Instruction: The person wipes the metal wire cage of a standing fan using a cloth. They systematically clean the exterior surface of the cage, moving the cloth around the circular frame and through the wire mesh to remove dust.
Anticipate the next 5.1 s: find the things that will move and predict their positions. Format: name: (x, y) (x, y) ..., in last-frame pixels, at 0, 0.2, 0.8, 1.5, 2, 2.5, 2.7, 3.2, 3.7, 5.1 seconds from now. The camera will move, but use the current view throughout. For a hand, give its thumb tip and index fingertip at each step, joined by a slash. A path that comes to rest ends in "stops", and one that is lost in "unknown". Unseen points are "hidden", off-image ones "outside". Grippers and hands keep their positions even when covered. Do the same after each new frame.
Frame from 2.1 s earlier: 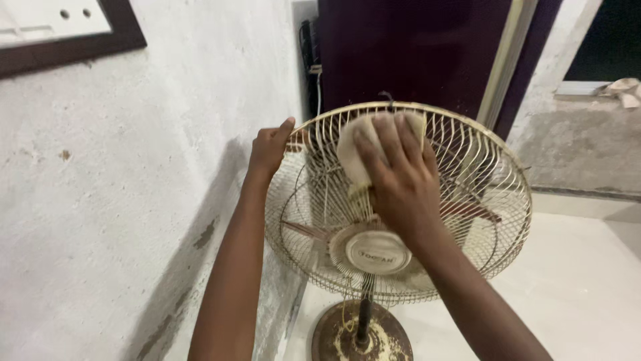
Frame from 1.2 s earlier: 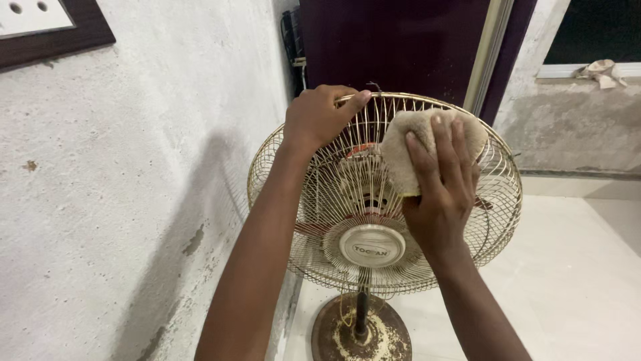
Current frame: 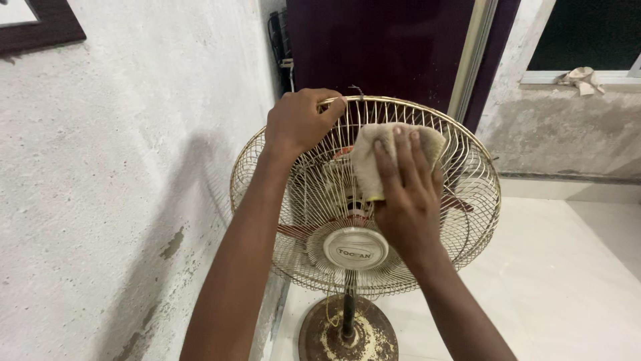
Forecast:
beige cleaning cloth: (397, 155) (395, 112) (432, 140) (431, 154) (481, 173) (467, 192) (449, 204) (400, 234) (393, 213) (358, 212)
right hand: (372, 170)/(383, 134) (382, 132)/(391, 94) (415, 152)/(426, 117) (408, 168)/(420, 137) (452, 183)/(478, 150) (448, 201)/(464, 178) (430, 211)/(440, 190) (376, 242)/(386, 224) (374, 217)/(380, 199) (329, 223)/(342, 198)

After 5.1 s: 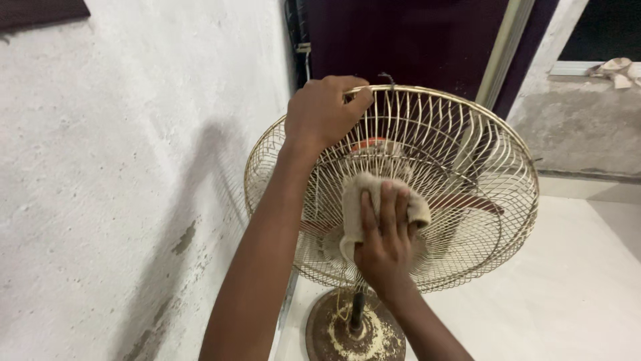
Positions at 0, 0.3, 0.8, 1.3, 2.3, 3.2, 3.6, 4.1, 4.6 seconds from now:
beige cleaning cloth: (383, 209) (372, 209) (341, 214) (348, 223) (425, 226) (505, 229) (476, 242) (535, 206) (475, 247)
left hand: (366, 95)/(362, 90) (368, 93)/(362, 88) (367, 92)/(361, 90) (368, 90)/(364, 87) (367, 91)/(362, 67) (510, 141)/(478, 139) (513, 149)/(479, 142) (509, 145)/(476, 144) (509, 146)/(477, 142)
right hand: (350, 219)/(367, 194) (345, 219)/(353, 194) (325, 222)/(308, 206) (336, 244)/(323, 220) (394, 232)/(411, 216) (475, 226)/(521, 217) (457, 247)/(481, 231) (530, 208)/(551, 191) (458, 253)/(485, 238)

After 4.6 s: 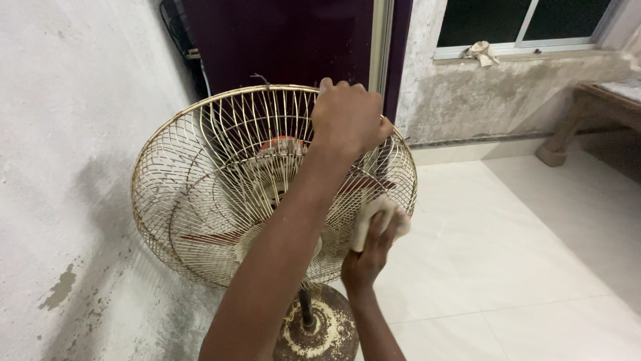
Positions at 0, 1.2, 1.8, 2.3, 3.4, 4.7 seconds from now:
beige cleaning cloth: (379, 221) (425, 193) (386, 222) (412, 209) (406, 234) (331, 223)
left hand: (383, 123)/(358, 124) (389, 123)/(363, 123) (402, 132)/(355, 112) (402, 142)/(362, 129) (399, 138)/(381, 126) (252, 87)/(225, 89)
right hand: (367, 229)/(383, 210) (419, 197)/(434, 183) (380, 232)/(395, 211) (407, 215)/(416, 203) (400, 239)/(410, 224) (316, 234)/(317, 213)

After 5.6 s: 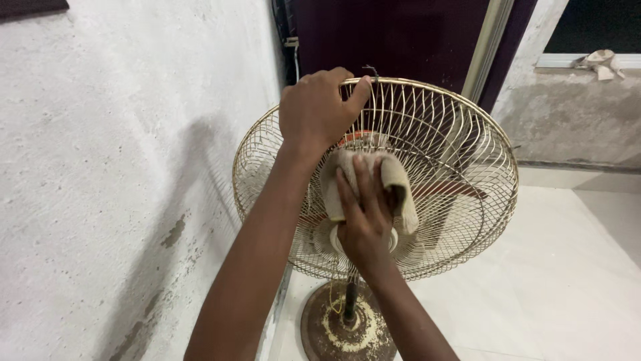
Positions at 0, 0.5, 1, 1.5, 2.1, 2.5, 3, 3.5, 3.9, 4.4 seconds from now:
beige cleaning cloth: (369, 187) (375, 198) (445, 184) (418, 220) (406, 210) (442, 154) (433, 82) (474, 98) (424, 210) (452, 170)
right hand: (347, 197)/(341, 176) (347, 199)/(350, 182) (411, 180)/(427, 169) (383, 220)/(396, 218) (377, 204)/(394, 197) (410, 143)/(426, 136) (423, 79)/(421, 67) (462, 94)/(461, 79) (387, 201)/(407, 195) (413, 166)/(439, 153)

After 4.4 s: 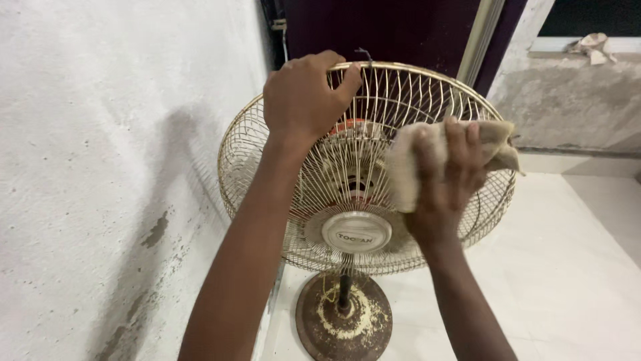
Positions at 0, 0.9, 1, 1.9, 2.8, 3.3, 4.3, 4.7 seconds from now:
beige cleaning cloth: (446, 157) (430, 182) (415, 194) (417, 217) (444, 224) (426, 235) (464, 212) (443, 215)
right hand: (405, 154)/(432, 140) (387, 174)/(416, 159) (382, 190)/(401, 175) (383, 214)/(403, 200) (412, 221)/(446, 207) (404, 226)/(428, 216) (455, 203)/(484, 188) (416, 206)/(448, 191)

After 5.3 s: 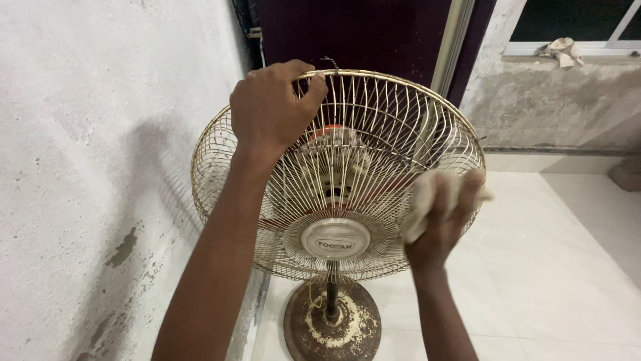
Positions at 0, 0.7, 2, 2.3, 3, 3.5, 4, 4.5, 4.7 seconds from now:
beige cleaning cloth: (441, 201) (435, 203) (405, 248) (442, 242) (440, 240) (419, 251) (407, 250) (429, 257) (442, 247)
right hand: (416, 191)/(440, 175) (410, 195)/(432, 179) (383, 244)/(403, 233) (409, 241)/(443, 229) (426, 238)/(440, 227) (402, 241)/(415, 234) (379, 248)/(393, 239) (413, 249)/(436, 241) (438, 238)/(457, 231)

